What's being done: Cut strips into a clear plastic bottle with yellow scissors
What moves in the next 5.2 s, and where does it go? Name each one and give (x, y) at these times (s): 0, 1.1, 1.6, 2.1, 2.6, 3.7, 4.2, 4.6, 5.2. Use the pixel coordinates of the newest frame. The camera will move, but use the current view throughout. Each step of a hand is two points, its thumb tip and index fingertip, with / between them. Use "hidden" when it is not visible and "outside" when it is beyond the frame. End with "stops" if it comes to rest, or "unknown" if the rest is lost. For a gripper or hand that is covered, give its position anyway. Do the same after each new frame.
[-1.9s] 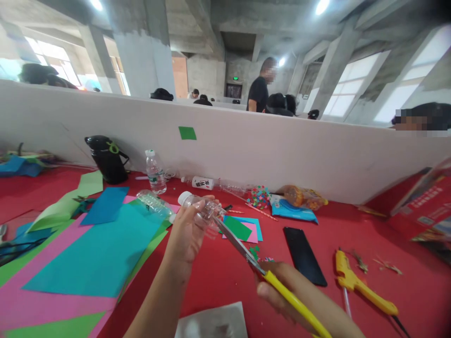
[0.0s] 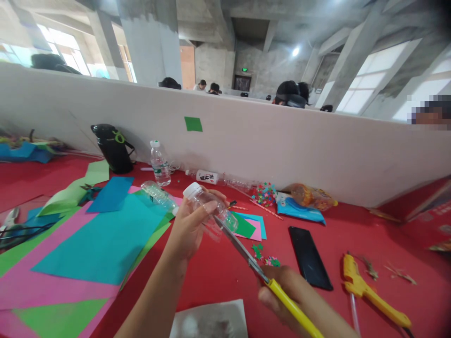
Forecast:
clear plastic bottle top with white cap: (210, 207) (218, 210) (218, 209) (221, 212) (223, 212) (223, 213) (221, 209) (218, 205) (214, 205)
yellow-handled scissors: (268, 280) (269, 280) (269, 279) (270, 277) (272, 277) (269, 269) (267, 266) (274, 263) (295, 257)
left hand: (217, 202)/(211, 194) (227, 209)/(220, 198) (227, 209)/(219, 196) (234, 215)/(222, 203) (233, 218)/(224, 204) (232, 219)/(226, 203) (214, 193)/(220, 189) (214, 208)/(215, 185) (206, 202)/(210, 185)
right hand: (253, 287)/(272, 297) (260, 290)/(273, 301) (256, 289)/(273, 301) (261, 285)/(275, 301) (262, 284)/(278, 298) (256, 277)/(275, 295) (261, 274)/(270, 293) (264, 270)/(276, 287) (280, 259)/(280, 278)

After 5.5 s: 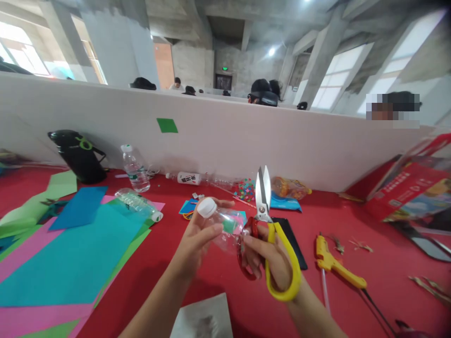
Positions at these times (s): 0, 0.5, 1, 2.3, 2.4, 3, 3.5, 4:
clear plastic bottle top with white cap: (223, 223) (257, 195) (243, 203) (212, 228) (213, 227) (249, 216) (240, 215) (235, 215)
yellow-handled scissors: (269, 230) (296, 221) (288, 224) (253, 227) (253, 226) (295, 217) (280, 220) (266, 225)
left hand: (223, 224)/(221, 202) (247, 228)/(254, 228) (236, 230)/(237, 242) (214, 249)/(211, 246) (215, 247)/(212, 244) (241, 233)/(240, 232) (234, 233)/(235, 231) (236, 229)/(231, 232)
right hand: (244, 233)/(251, 248) (266, 214)/(265, 227) (261, 218)/(260, 232) (226, 234)/(235, 234) (228, 233)/(234, 233) (265, 223)/(268, 219) (252, 225)/(256, 222) (244, 228)/(248, 230)

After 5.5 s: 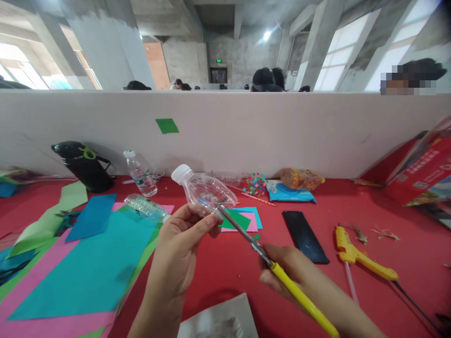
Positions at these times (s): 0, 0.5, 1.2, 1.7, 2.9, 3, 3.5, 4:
clear plastic bottle top with white cap: (204, 192) (204, 192) (211, 196) (208, 194) (212, 198) (213, 197) (219, 201) (224, 204)
left hand: (216, 215)/(208, 216) (216, 214)/(210, 215) (221, 219)/(212, 220) (220, 217)/(214, 220) (215, 217)/(220, 227) (215, 217)/(219, 226) (221, 221)/(227, 231) (226, 225)/(231, 234)

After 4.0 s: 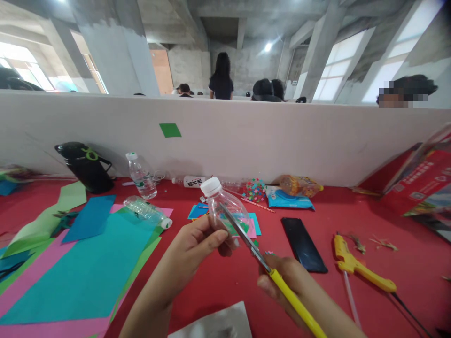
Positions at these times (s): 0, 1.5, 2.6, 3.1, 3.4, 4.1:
clear plastic bottle top with white cap: (225, 208) (228, 211) (194, 192) (204, 195) (204, 196) (210, 198)
left hand: (226, 230)/(231, 239) (235, 235)/(235, 235) (202, 209)/(198, 212) (214, 216)/(212, 219) (214, 214)/(212, 218) (218, 220)/(217, 224)

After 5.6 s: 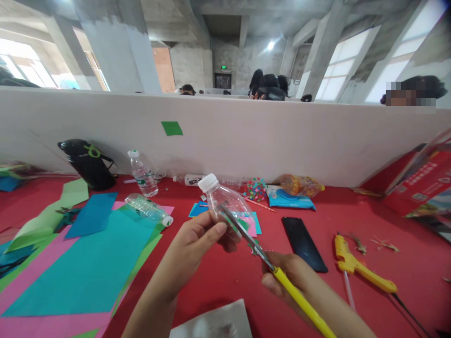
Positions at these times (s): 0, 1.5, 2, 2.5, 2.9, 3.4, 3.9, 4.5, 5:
clear plastic bottle top with white cap: (223, 205) (229, 209) (229, 209) (222, 202) (198, 190) (207, 194) (211, 196) (222, 202) (239, 209)
left hand: (228, 222)/(235, 232) (234, 230)/(240, 241) (233, 230)/(240, 239) (229, 225)/(231, 231) (207, 211)/(205, 211) (220, 219)/(216, 220) (216, 217)/(217, 225) (224, 226)/(225, 233) (240, 231)/(243, 238)
right hand: (257, 275)/(272, 286) (255, 275)/(273, 286) (253, 274)/(273, 284) (261, 280)/(276, 286) (263, 286)/(275, 286) (263, 280)/(275, 289) unknown

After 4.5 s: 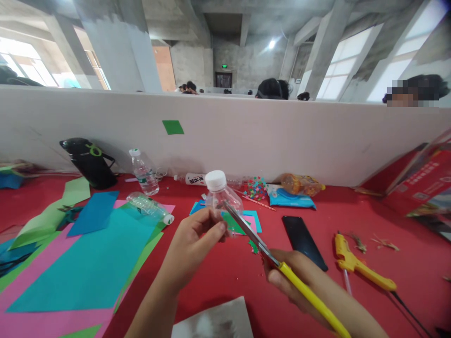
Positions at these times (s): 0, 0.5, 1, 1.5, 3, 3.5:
clear plastic bottle top with white cap: (223, 200) (240, 208) (241, 207) (240, 208) (221, 199) (218, 198)
left hand: (225, 223)/(226, 231) (241, 229)/(243, 236) (243, 228)/(247, 235) (242, 227)/(246, 235) (222, 221)/(221, 231) (219, 221)/(218, 229)
right hand: (266, 270)/(271, 283) (272, 267)/(272, 287) (261, 268)/(269, 285) (261, 274)/(267, 286) (267, 268)/(273, 292) (270, 268)/(283, 290)

